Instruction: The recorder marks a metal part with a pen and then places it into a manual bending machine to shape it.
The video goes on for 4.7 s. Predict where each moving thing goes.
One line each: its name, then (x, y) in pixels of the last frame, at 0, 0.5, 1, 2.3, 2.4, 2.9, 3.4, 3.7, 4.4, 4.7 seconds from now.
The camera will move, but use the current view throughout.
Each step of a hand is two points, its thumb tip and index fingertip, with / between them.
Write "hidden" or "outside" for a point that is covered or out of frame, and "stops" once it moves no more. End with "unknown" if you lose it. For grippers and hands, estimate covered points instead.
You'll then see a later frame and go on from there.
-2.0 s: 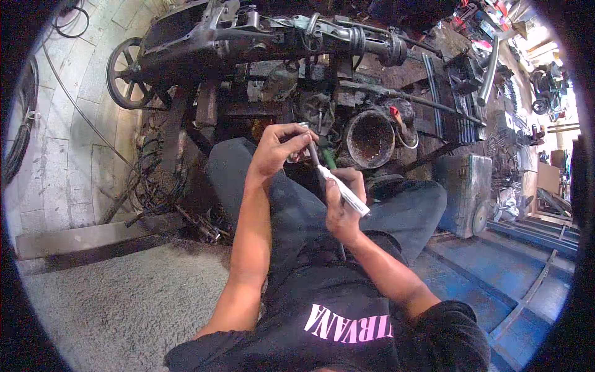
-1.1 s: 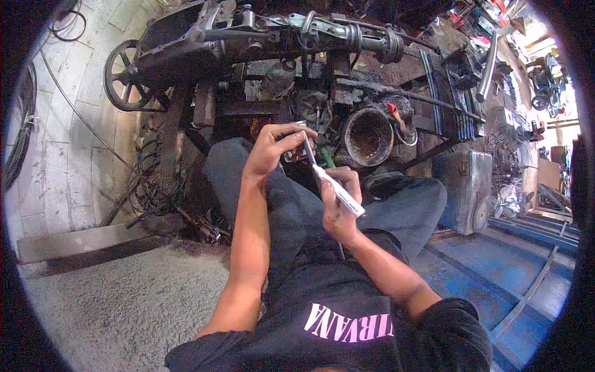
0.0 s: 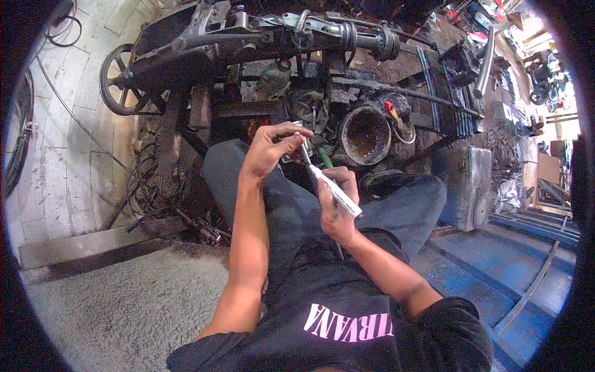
white marker pen: (336, 191) (338, 190) (340, 187) (329, 199) (332, 196) (331, 193) (330, 195) (345, 187) (356, 218) (370, 195)
dark steel rod: (317, 190) (316, 190) (317, 190) (315, 191) (315, 191) (315, 191) (316, 191) (317, 192) (327, 201) (314, 190)
left hand: (303, 138)/(309, 135) (298, 137)/(300, 130) (296, 138)/(300, 131) (298, 142)/(301, 133) (296, 142)/(299, 133) (295, 142)/(298, 134) (294, 143)/(299, 134) (294, 141)/(299, 128) (310, 152)/(330, 168) (311, 166)/(314, 179)
right hand: (323, 181)/(326, 175) (326, 180)/(329, 173) (325, 180)/(329, 172) (317, 189)/(322, 180) (317, 188)/(322, 179) (317, 183)/(321, 175) (316, 184)/(320, 176) (330, 178)/(332, 168) (335, 208)/(333, 200) (349, 185)/(350, 173)

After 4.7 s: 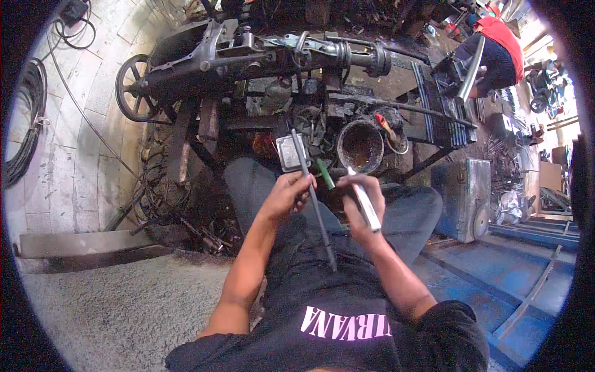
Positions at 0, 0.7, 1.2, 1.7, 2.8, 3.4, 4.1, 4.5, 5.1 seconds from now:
white marker pen: (364, 201) (330, 192) (331, 194) (339, 200) (342, 196) (341, 187) (344, 189) (347, 185) (352, 189)
dark steel rod: (313, 198) (314, 191) (313, 190) (319, 194) (323, 196) stops
short thin metal pin: hidden hidden (294, 134) (306, 154) (310, 155) (311, 156) (309, 156) (307, 156) hidden
left hand: (311, 176)/(314, 188) (305, 129)/(298, 129) (292, 121)/(293, 117) (301, 144)/(306, 138) (303, 144)/(307, 137) (304, 145)/(308, 138) (304, 144)/(309, 139) (303, 144)/(307, 138) (312, 122)/(308, 114)
right hand: (346, 192)/(346, 180) (313, 191)/(320, 175) (313, 193)/(320, 176) (319, 197)/(327, 178) (330, 188)/(331, 172) (323, 180)/(328, 172) (328, 180)/(332, 174) (332, 176)/(335, 172) (338, 180)/(341, 170)

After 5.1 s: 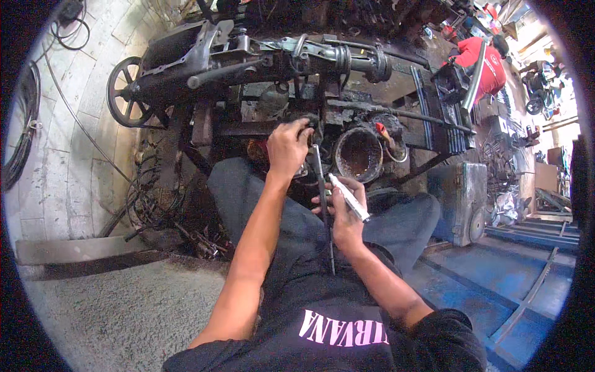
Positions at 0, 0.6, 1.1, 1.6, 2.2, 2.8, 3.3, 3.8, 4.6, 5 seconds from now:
white marker pen: (350, 198) (344, 199) (348, 197) (348, 195) (345, 197) (344, 203) (337, 205) stops
left hand: (309, 128)/(305, 120) (313, 150)/(315, 150) (314, 149)/(316, 149) (310, 150)/(314, 150) (307, 148)/(315, 150) (309, 154)/(315, 150) (305, 154)/(308, 149) stops
right hand: (336, 189)/(339, 178) (329, 191)/(330, 183) (331, 190)/(332, 183) (330, 189)/(331, 182) (330, 190)/(331, 181) (328, 194)/(331, 186) (321, 196)/(325, 187) stops

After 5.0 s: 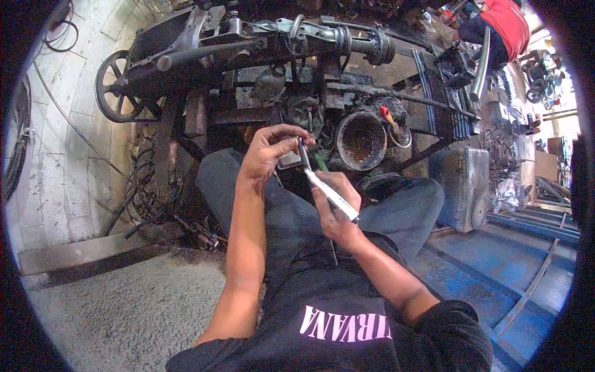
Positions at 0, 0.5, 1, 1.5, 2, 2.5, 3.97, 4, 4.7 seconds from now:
white marker pen: (333, 196) (350, 196) (424, 184) (451, 215) (454, 208) (459, 177) (452, 152) (453, 150) (455, 155)
dark steel rod: (316, 200) (322, 193) (395, 164) (430, 168) (444, 155) (447, 128) (439, 96) stops
short thin metal pin: (303, 153) (350, 147) (389, 143) (420, 141) (422, 138) hidden hidden hidden hidden
left hand: (296, 141)/(302, 133) (309, 136)/(312, 128) (392, 183)/(394, 164) (438, 173)/(436, 168) (448, 163)/(445, 161) (434, 133)/(424, 117) (428, 133)/(418, 116) stops
right hand: (319, 186)/(322, 174) (327, 196)/(336, 173) (405, 170)/(426, 156) (445, 203)/(451, 196) (447, 198)/(458, 189) (453, 168)/(463, 162) (445, 142)/(461, 143) (445, 141)/(461, 142) (449, 145)/(462, 144)

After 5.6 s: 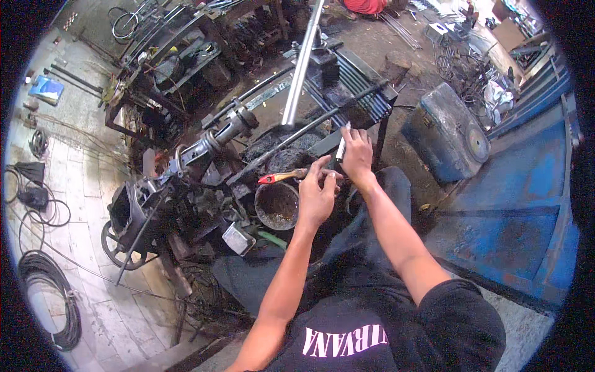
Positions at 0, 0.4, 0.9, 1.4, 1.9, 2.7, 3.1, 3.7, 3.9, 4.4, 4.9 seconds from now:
white marker pen: (342, 145) (340, 142) (352, 158) (401, 198) (390, 184) (275, 248) (278, 250) (278, 260) (282, 260) (284, 262) (284, 265)
dark steel rod: hidden hidden (329, 135) (346, 166) (342, 211) (264, 258) (262, 259) (264, 255) stops
short thin metal pin: hidden hidden hidden hidden hidden hidden hidden (226, 221) (235, 222) (238, 224) (241, 226)
left hand: (331, 174)/(328, 157) (324, 179)/(322, 163) (331, 177)/(329, 166) (348, 160)/(352, 161) (345, 222)/(349, 218) (275, 263)/(275, 259) (230, 213)/(223, 210) (216, 216)/(217, 213) (226, 217)/(227, 212) (230, 221)/(230, 216) (231, 219)/(233, 216)
right hand: (344, 147)/(343, 129) (346, 138)/(344, 125) (352, 159)/(354, 145) (385, 199)/(390, 187) (372, 184)/(373, 169) (266, 254)/(259, 241) (269, 254)/(263, 241) (271, 264)/(262, 250) (274, 264)/(267, 251) stops

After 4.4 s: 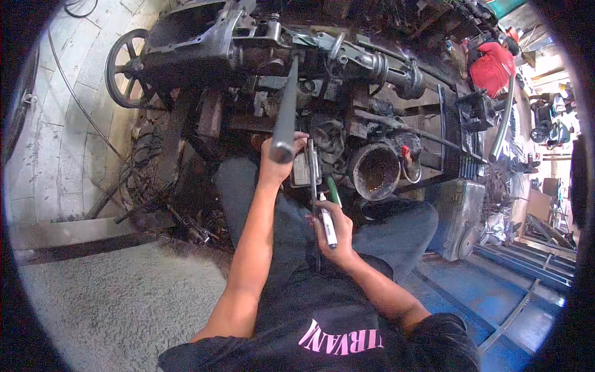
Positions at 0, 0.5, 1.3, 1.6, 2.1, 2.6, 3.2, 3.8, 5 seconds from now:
white marker pen: (328, 223) (326, 226) (345, 199) (345, 177) (341, 180) (344, 180) (353, 178) (330, 206) (340, 208)
short thin metal pin: (308, 152) (309, 155) (312, 154) (313, 153) (313, 153) (314, 154) (309, 148) (327, 137) (314, 162)
left hand: (303, 141)/(304, 137) (306, 141)/(310, 139) (306, 143)/(308, 139) (310, 140)/(310, 137) (311, 141)/(310, 138) (310, 140)/(310, 138) (305, 134)/(306, 131) (323, 128)/(321, 119) (314, 149)/(316, 147)
right hand: (314, 219)/(319, 204) (318, 218)/(317, 204) (330, 190)/(329, 178) (331, 170)/(331, 167) (324, 173)/(327, 170) (324, 174)/(328, 172) (339, 172)/(339, 168) (312, 203)/(322, 187) (326, 197)/(331, 185)

